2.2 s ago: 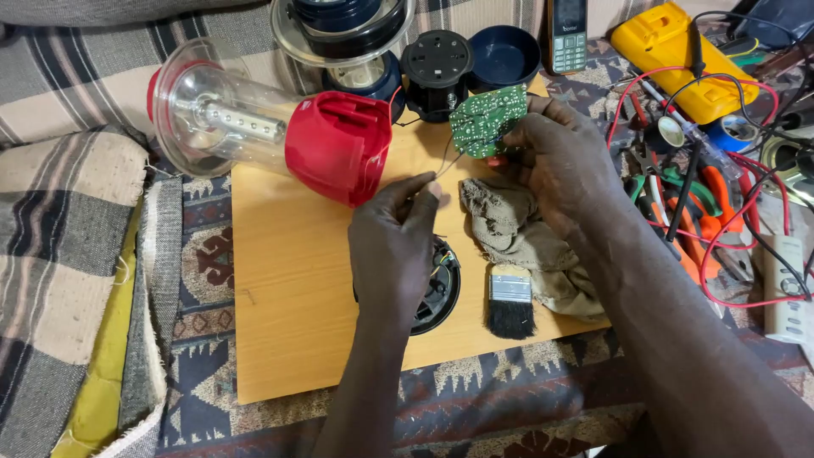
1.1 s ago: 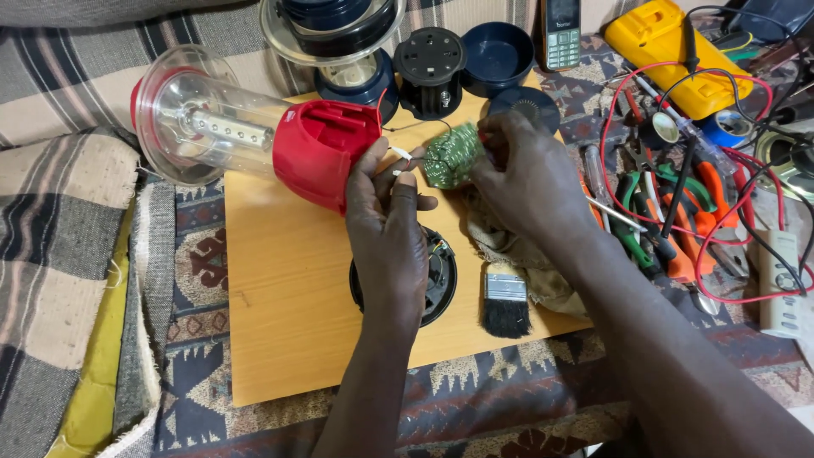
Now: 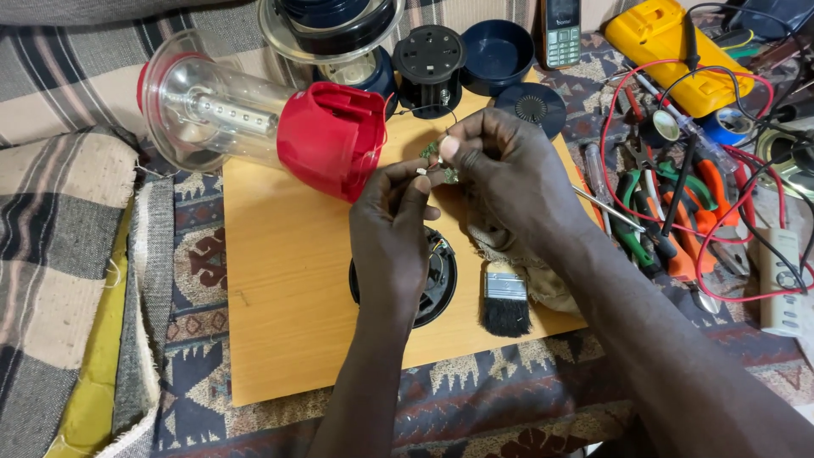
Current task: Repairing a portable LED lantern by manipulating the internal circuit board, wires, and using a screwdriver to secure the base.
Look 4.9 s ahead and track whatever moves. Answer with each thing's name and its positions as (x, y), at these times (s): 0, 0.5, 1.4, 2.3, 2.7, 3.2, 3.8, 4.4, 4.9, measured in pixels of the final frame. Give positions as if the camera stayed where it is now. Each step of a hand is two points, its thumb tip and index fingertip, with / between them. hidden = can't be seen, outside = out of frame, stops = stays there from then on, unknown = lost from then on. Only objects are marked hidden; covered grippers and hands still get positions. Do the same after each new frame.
green circuit board with white control panel: (438, 163) (438, 163) (450, 154) (473, 160) (442, 161) (437, 155) (434, 167) (447, 159) (442, 162)
left hand: (423, 178)/(428, 164) (430, 181)/(427, 167) (412, 168)/(417, 172) (422, 174)/(431, 167) (421, 181)/(434, 162) (423, 189)/(433, 164) (419, 178)/(415, 164) (405, 187)/(407, 184) (412, 200)/(412, 202)
right hand: (426, 153)/(429, 151) (432, 148)/(433, 150) (487, 134)/(486, 113) (434, 160)/(425, 136) (439, 155)/(441, 133) (436, 149)/(436, 131) (437, 150)/(432, 135) (468, 133)/(463, 121) (454, 123)/(453, 121)

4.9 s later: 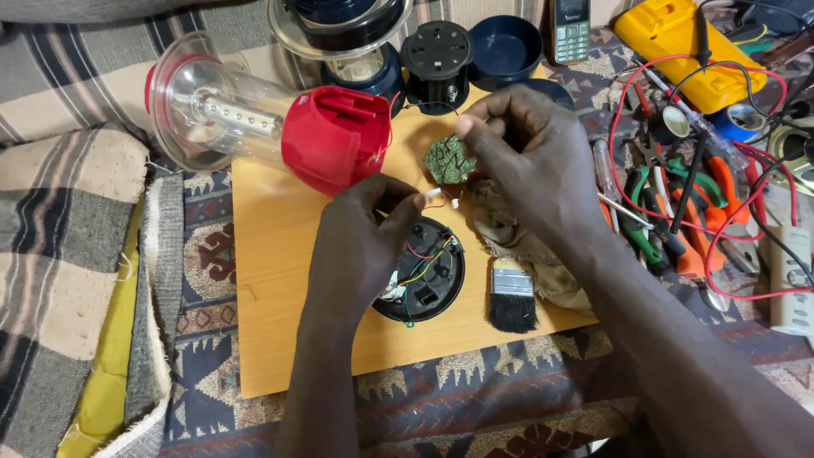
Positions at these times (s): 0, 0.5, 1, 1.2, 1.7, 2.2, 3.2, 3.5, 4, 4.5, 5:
small piece of white tape: (392, 291) (390, 290) (387, 288) (398, 254) (421, 186) (451, 141) (441, 163) (441, 160) (436, 166) (416, 178) (424, 163)
round black lantern base with wires: (415, 270) (415, 270) (413, 278) (420, 270) (432, 260) stops
left hand: (420, 198)/(420, 200) (392, 189)/(411, 187) (391, 188)/(413, 185) (393, 181)/(417, 179) (426, 199)/(419, 172) (430, 207)/(424, 173) (424, 196)/(427, 159) (414, 187)/(425, 162) (413, 176)/(422, 149) (424, 182)/(431, 186) (421, 180)/(431, 177)
right hand: (463, 121)/(462, 119) (397, 291)/(387, 275) (398, 287)/(389, 268) (420, 258)/(405, 241) (449, 182)/(438, 172) (460, 150)/(459, 146) (447, 157)/(452, 165) (450, 156)/(450, 166) (447, 164)/(448, 170) (429, 168)/(436, 169) (431, 189)/(427, 182)

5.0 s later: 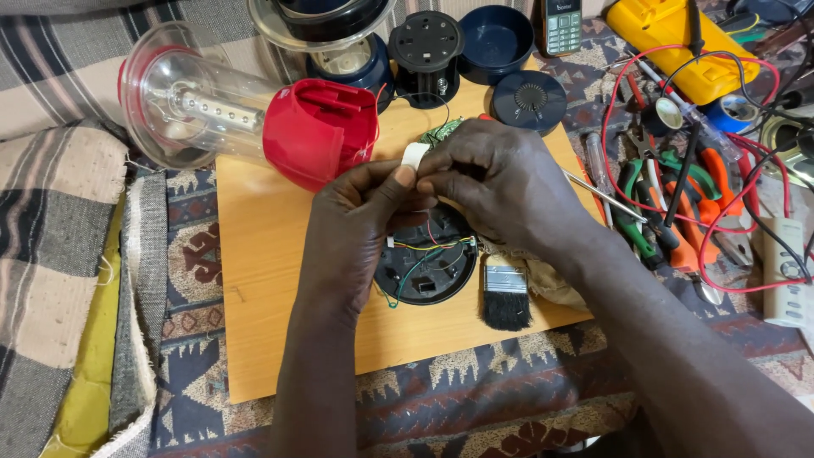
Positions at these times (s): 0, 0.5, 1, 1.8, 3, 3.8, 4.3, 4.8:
left hand: (410, 173)/(421, 170) (409, 178)/(397, 157) (405, 161)/(403, 165) (392, 161)/(394, 170) (273, 151)/(309, 173) (280, 144)/(294, 150) (271, 92)/(293, 134) (275, 96)/(310, 106)
right hand: (420, 183)/(416, 176) (414, 176)/(394, 151) (481, 114)/(477, 106) (592, 48)/(565, 50) (614, 106)/(616, 65) (337, 205)/(312, 159) (327, 229)/(310, 215) (345, 223)/(341, 176)

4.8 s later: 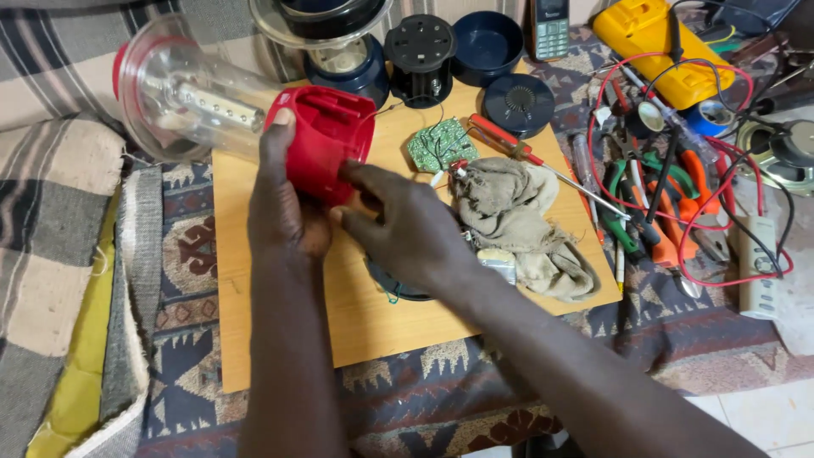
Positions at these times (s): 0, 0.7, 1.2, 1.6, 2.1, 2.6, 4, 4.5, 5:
red LED lantern with clear globe: (246, 114) (181, 130) (195, 145) (199, 153) (215, 162) (229, 156) (231, 165) (225, 168) (225, 168)
green circuit board with white control panel: (443, 146) (443, 146) (436, 139) (423, 150) (446, 142) (454, 120) (443, 123) (436, 123) (400, 123)
left hand: (278, 97)/(310, 108) (251, 122)/(265, 108) (282, 130)/(255, 158) (276, 143)/(255, 159) (233, 136)/(252, 127) (255, 134)/(272, 129) (240, 163)/(181, 198) (379, 134)/(353, 96) (385, 138)/(367, 103)
right hand: (343, 222)/(339, 176) (342, 199)/(332, 157) (466, 163)/(449, 112) (439, 167)/(440, 145) (462, 114)/(456, 124) (462, 145)/(461, 102) (460, 135)/(459, 97) (446, 140)/(438, 90) (423, 154)/(427, 153)

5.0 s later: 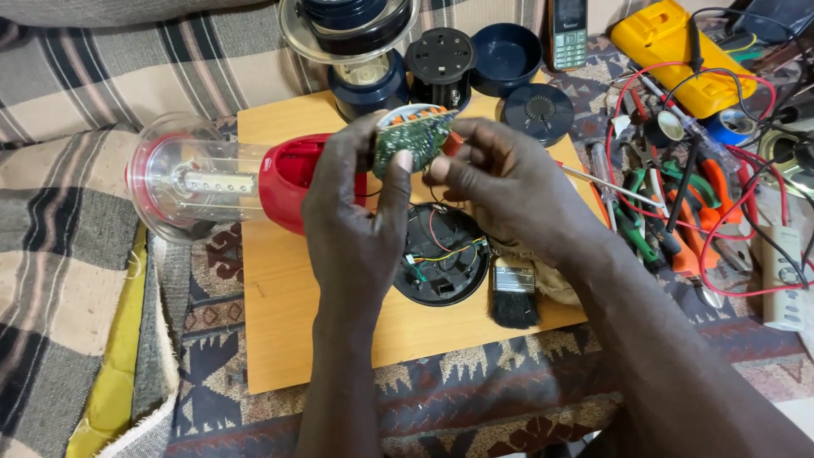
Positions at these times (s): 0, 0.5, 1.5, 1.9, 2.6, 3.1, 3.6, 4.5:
red LED lantern with clear globe: (248, 183) (248, 183) (248, 183) (248, 183) (248, 183) (248, 183) (243, 189) (230, 163)
green circuit board with white control panel: (413, 140) (359, 118) (450, 142) (449, 136) (460, 141) (437, 141) (423, 157) (372, 183)
left hand: (398, 155)/(381, 121) (354, 138)/(324, 114) (425, 188)/(384, 111) (436, 175)/(419, 139) (456, 191)/(421, 140) (421, 199)/(400, 159) (213, 190)/(253, 225) (266, 160)/(269, 163)
right hand: (435, 169)/(439, 167) (445, 155)/(427, 181) (484, 128)/(472, 142) (462, 117)/(458, 121) (491, 103)/(436, 123) (466, 115)/(448, 135) (453, 131)/(433, 139) (399, 180)/(378, 175)

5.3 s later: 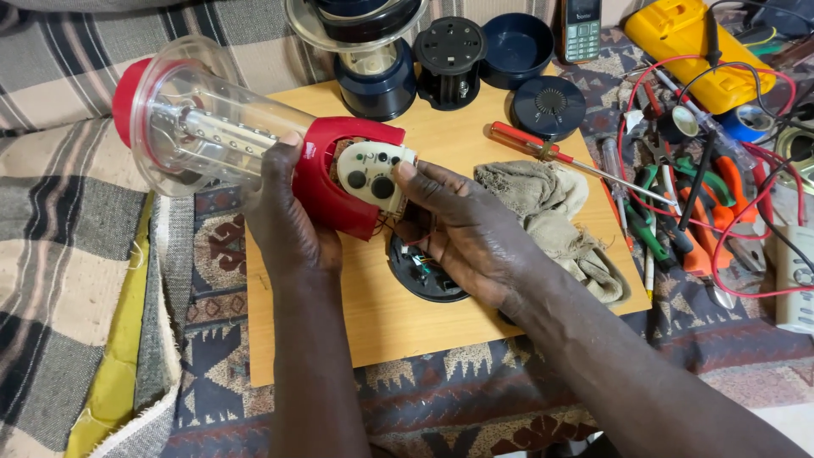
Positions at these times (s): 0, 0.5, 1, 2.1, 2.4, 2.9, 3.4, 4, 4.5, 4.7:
red LED lantern with clear globe: (259, 145) (265, 147) (261, 150) (254, 149) (242, 144) (235, 139) (243, 140) (246, 143) (242, 138) (251, 124)
green circuit board with white control panel: (374, 174) (370, 177) (369, 178) (361, 181) (359, 183) (369, 184) (366, 182) (372, 181) (368, 179) (370, 175)
left hand: (294, 146)/(292, 142) (301, 126)/(249, 118) (299, 137)/(253, 130) (285, 134)/(295, 140) (273, 131)/(269, 115) (270, 128)/(298, 130) (284, 127)/(254, 106) (293, 128)/(240, 122) (287, 126)/(237, 138) (301, 130)/(236, 141)
right hand: (402, 175)/(380, 172) (396, 180)/(376, 172) (396, 180)/(373, 170) (387, 185)/(365, 179) (380, 185)/(357, 176) (384, 189)/(372, 176) (380, 186)/(368, 173) (383, 184)/(368, 171) stops

